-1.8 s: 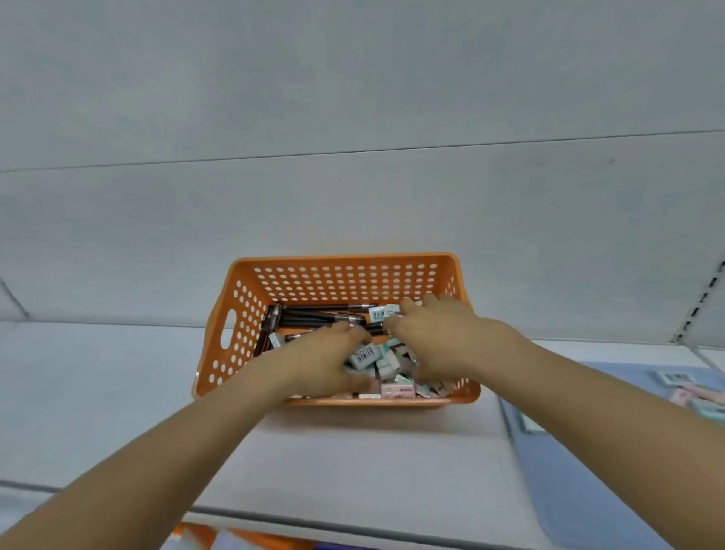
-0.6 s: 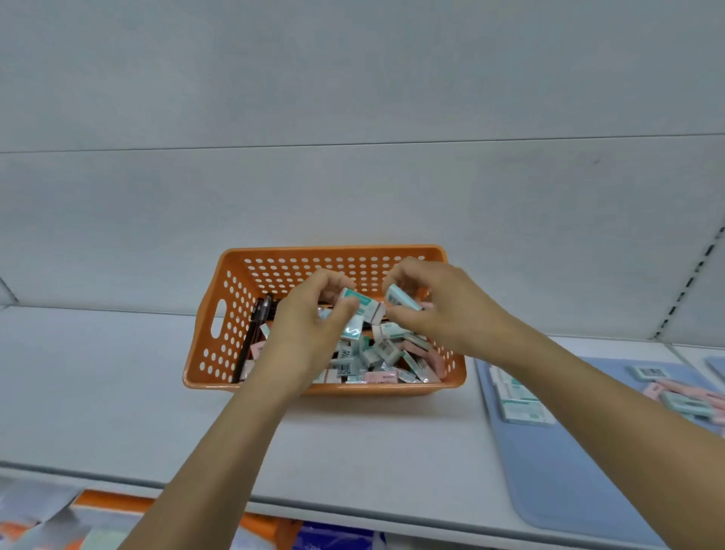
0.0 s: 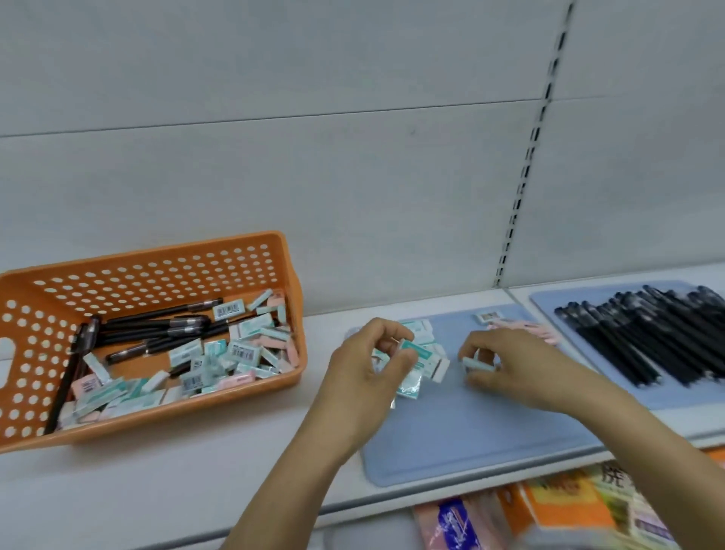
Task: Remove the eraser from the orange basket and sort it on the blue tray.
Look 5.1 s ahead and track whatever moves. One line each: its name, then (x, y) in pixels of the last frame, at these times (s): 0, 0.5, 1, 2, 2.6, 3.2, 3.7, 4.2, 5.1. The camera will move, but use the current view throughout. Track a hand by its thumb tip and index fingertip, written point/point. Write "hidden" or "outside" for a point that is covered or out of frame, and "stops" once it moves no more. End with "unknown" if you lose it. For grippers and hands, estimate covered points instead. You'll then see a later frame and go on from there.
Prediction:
bunch of green-and-white erasers: (417, 363) (430, 374) (369, 388) (393, 385) (396, 385) hidden hidden hidden hidden
small green eraser: (479, 364) (512, 338) stops
bunch of green-and-white erasers: hidden hidden hidden hidden hidden hidden (166, 374) (149, 352) (396, 379)
small green eraser with barcode: hidden hidden hidden hidden hidden hidden hidden (197, 332) (479, 405)
left hand: (411, 348)/(416, 341) (426, 360)/(437, 351) (367, 360)/(380, 355) (377, 326)/(403, 335) (423, 399)/(405, 342) (192, 343)/(194, 307) (167, 386)/(191, 361) (143, 329)/(154, 328) (389, 345)/(393, 362)
right hand: (465, 373)/(463, 368) (441, 368)/(435, 365) (428, 370)/(430, 370) (398, 396)/(377, 371) (463, 377)/(455, 361) (234, 326)/(213, 312) (231, 379)/(205, 353) (217, 336)/(193, 329) (449, 386)/(439, 363)

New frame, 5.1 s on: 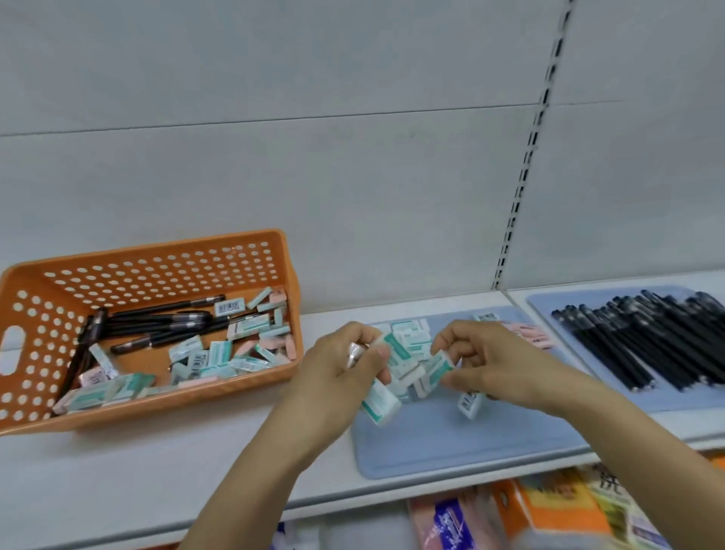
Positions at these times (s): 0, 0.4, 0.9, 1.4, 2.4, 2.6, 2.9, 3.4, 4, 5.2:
bunch of green-and-white erasers: (390, 374) (384, 385) (470, 371) (503, 364) (396, 424) stops
small green eraser with barcode: (471, 403) (478, 401) (531, 405) stops
left hand: (384, 341)/(386, 358) (379, 363)/(387, 375) (460, 346)/(476, 356) (474, 363)/(487, 342) (383, 401)/(385, 407) (398, 448)/(390, 386) (402, 445)/(383, 373) (414, 439)/(376, 360) (200, 369)/(206, 333) (185, 330)/(172, 307)
right hand: (442, 384)/(433, 361) (451, 374)/(450, 356) (475, 357)/(467, 358) (512, 366)/(505, 347) (407, 448)/(395, 428) (425, 435)/(415, 404) (431, 402)/(421, 374) (399, 331)/(414, 309) (227, 345)/(209, 319) (189, 288)/(193, 262)

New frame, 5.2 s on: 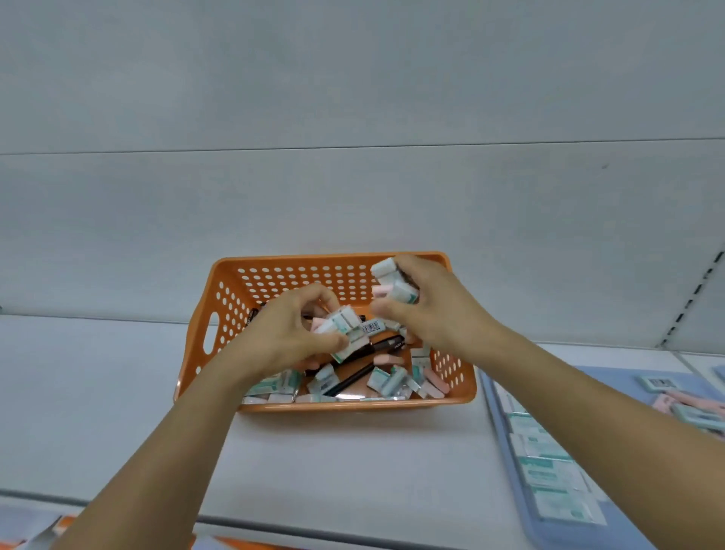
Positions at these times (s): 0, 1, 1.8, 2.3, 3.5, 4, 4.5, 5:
bunch of green and pink erasers: (343, 331) (697, 409) (648, 371) (607, 388) (577, 380) (577, 392) (656, 382) (718, 386)
handful of small erasers: (392, 282) outside outside outside outside outside hidden hidden
left hand: (349, 340)/(343, 317) (670, 408)/(642, 387) (608, 356)/(603, 360) (570, 368)/(567, 372) (551, 366)/(555, 369) (536, 353)/(548, 372) (593, 343)/(621, 362) (665, 358)/(669, 367)
right hand: (367, 302)/(371, 277) (706, 420)/(700, 413) outside (642, 534)/(641, 523) (571, 353)/(556, 362) (564, 371)/(562, 384) (681, 403)/(669, 389) outside

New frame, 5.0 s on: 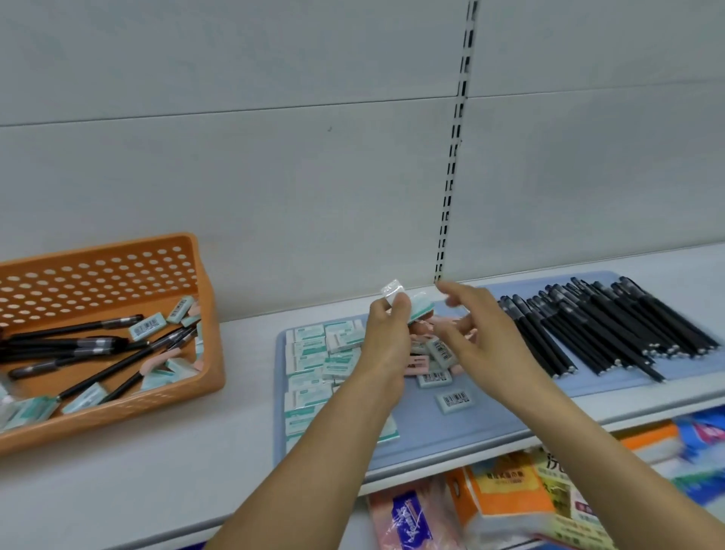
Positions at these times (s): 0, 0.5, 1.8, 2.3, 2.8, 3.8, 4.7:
bunch of green and pink erasers: (408, 308) (295, 295) (296, 356) (313, 347) (313, 347) hidden hidden
bunch of black pens: (68, 347) (68, 347) (68, 347) (68, 347) (68, 347) (68, 347) (20, 296)
left hand: (400, 293)/(410, 300) (289, 298)/(306, 296) (304, 363)/(302, 349) (322, 348)/(315, 312) (441, 365)/(429, 352) (41, 355)/(52, 313) (31, 297)/(47, 306)
right hand: (435, 321)/(432, 282) (366, 292)/(358, 286) (356, 343)/(346, 334) (388, 321)/(384, 291) (451, 344)/(435, 317) (109, 336)/(91, 323) (53, 270)/(80, 254)

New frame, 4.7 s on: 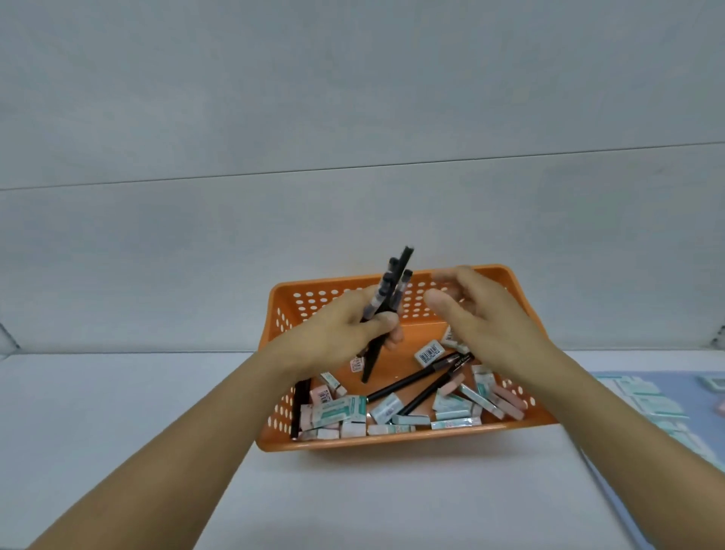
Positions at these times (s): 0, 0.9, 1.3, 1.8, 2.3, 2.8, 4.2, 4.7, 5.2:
bunch of black pens: (385, 308) (369, 341) (321, 325) (269, 340) (317, 360) (403, 318) outside outside outside
pair of black pens: (423, 383) (423, 383) (423, 383) (404, 388) (372, 342) hidden hidden hidden hidden
left hand: (395, 311)/(402, 320) (396, 317)/(410, 322) (334, 277)/(352, 286) (276, 283)/(293, 294) (328, 282)/(346, 307) (419, 263)/(425, 262) outside outside outside
right hand: (428, 291)/(425, 276) (453, 209)/(446, 213) (388, 330)/(369, 300) (397, 390)/(400, 377) (343, 324)/(333, 315) (509, 293)/(474, 280) outside outside outside

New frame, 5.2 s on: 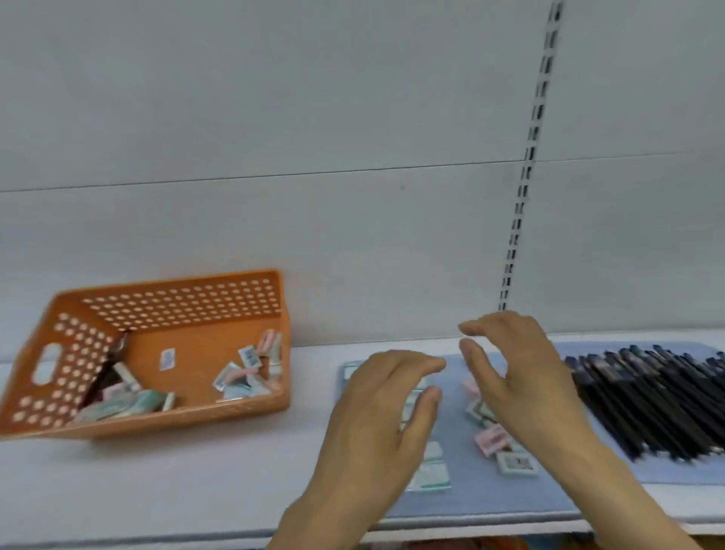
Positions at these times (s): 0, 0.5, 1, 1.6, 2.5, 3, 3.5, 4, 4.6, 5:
pair of black pens: (105, 369) (105, 369) (108, 368) (224, 295) (617, 365) hidden hidden hidden hidden hidden
handful of pink and green erasers: (117, 401) (117, 401) (117, 401) (117, 401) (117, 401) (117, 401) (117, 401) (117, 401) (155, 380) (144, 350)
left hand: (437, 386)/(449, 363) (53, 351)/(47, 319) (40, 349)/(32, 323) (112, 343)/(123, 312) (454, 446)/(460, 399) (444, 435)/(446, 391) (297, 347)/(307, 326) (169, 407)/(206, 349) (160, 387)/(172, 369) (153, 338)/(159, 330)
right hand: (467, 343)/(463, 333) (116, 331)/(106, 336) (101, 353)/(108, 354) (235, 260)/(237, 266) (598, 354)/(618, 347) (539, 334)/(554, 325) (347, 320)/(342, 319) (237, 389)/(240, 370) (219, 407)/(218, 390) (235, 403)/(221, 395)

